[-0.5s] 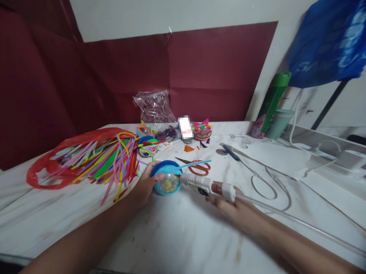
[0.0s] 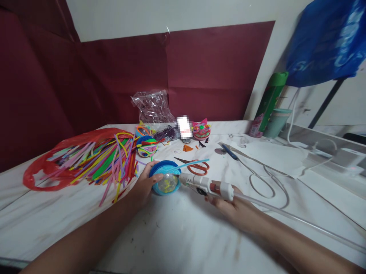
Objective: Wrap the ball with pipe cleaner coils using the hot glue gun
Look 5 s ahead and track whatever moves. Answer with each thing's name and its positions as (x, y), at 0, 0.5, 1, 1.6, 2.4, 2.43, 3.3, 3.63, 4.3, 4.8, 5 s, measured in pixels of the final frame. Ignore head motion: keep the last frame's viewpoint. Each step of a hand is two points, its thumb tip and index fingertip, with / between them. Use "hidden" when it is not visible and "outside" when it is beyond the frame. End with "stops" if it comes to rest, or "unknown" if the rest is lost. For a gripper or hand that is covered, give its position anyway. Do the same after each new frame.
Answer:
right hand: (210, 196)/(207, 202) (210, 197)/(207, 201) (212, 197)/(211, 203) (211, 198)/(211, 205) (207, 199)/(207, 203) (208, 198)/(208, 203) (212, 197)/(209, 204) (214, 195)/(215, 202) unknown

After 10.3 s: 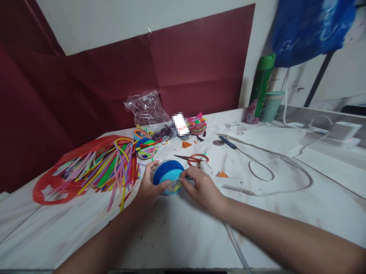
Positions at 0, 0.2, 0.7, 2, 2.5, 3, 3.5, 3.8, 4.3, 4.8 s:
clear ball wrapped in blue pipe cleaners: (169, 177) (170, 178) (170, 179) (168, 178) (165, 175) (162, 174) (163, 175) (164, 176) (166, 178) (169, 179)
left hand: (170, 180)/(158, 163) (171, 180)/(160, 163) (172, 180)/(161, 164) (167, 173)/(162, 164) (159, 168)/(160, 161) (159, 178)/(155, 170) (157, 171)/(155, 163) (165, 176)/(153, 162) (169, 180)/(157, 162) (171, 181)/(159, 164)
right hand: (182, 179)/(181, 182) (183, 179)/(181, 184) (182, 179)/(181, 183) (181, 175)/(181, 175) (182, 176)/(181, 175) (183, 175)/(181, 174) (184, 173)/(181, 167) (182, 174)/(178, 173) (182, 177)/(181, 182) (181, 179)/(182, 181)

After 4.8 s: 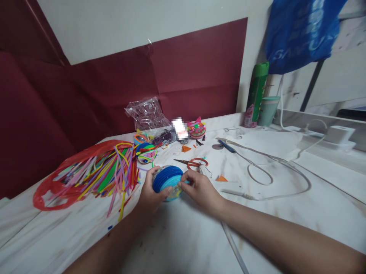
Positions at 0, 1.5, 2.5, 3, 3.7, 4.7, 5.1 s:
clear ball wrapped in blue pipe cleaners: (169, 183) (161, 178) (162, 178) (163, 178) (163, 178) (161, 177) (160, 177)
white hot glue gun: (209, 175) (207, 181) (199, 182) (196, 183) (192, 180) (193, 180) (202, 183)
left hand: (171, 185)/(159, 168) (157, 172)/(156, 167) (158, 176)/(154, 168) (160, 176)/(156, 168) (160, 175)/(156, 168) (158, 175)/(155, 167) (157, 175)/(154, 167)
right hand: (180, 184)/(182, 185) (225, 192)/(213, 181) (201, 194)/(197, 186) (198, 195)/(195, 194) (194, 191)/(196, 198) (195, 189)/(195, 195) (206, 198)/(204, 192)

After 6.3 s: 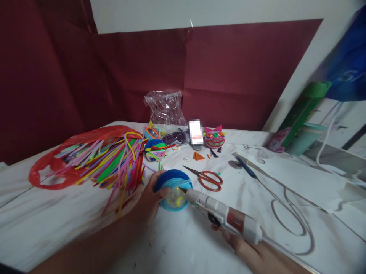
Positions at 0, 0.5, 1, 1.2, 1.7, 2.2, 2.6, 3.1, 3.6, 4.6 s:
left hand: (171, 188)/(167, 173) (167, 186)/(165, 169) (164, 180)/(166, 168) (166, 182)/(165, 168) (164, 181)/(164, 167) (166, 182)/(165, 168) (165, 182)/(164, 168) (173, 191)/(169, 175) (164, 182)/(164, 167) (165, 183)/(165, 168)
right hand: (222, 228)/(215, 224) (225, 225)/(217, 224) (223, 226)/(215, 216) (224, 227)/(216, 220) (224, 224)/(216, 219) (223, 226)/(217, 229) (224, 225)/(220, 234) (222, 228)/(211, 218) (224, 228)/(213, 223) (224, 229)/(220, 236)

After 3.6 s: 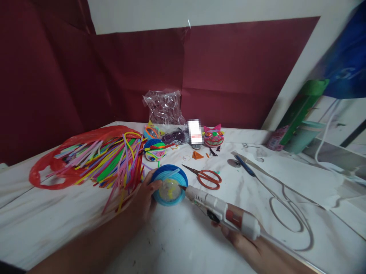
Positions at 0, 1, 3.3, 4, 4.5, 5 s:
clear ball wrapped in blue pipe cleaners: (169, 186) (170, 187) (176, 190) (177, 194) stops
white hot glue gun: (220, 209) (220, 211) (229, 185) stops
right hand: (221, 225)/(211, 221) (221, 226)/(217, 233) (193, 195)/(192, 200) (193, 199)/(190, 205) (194, 199)/(193, 202) (194, 198)/(193, 201)

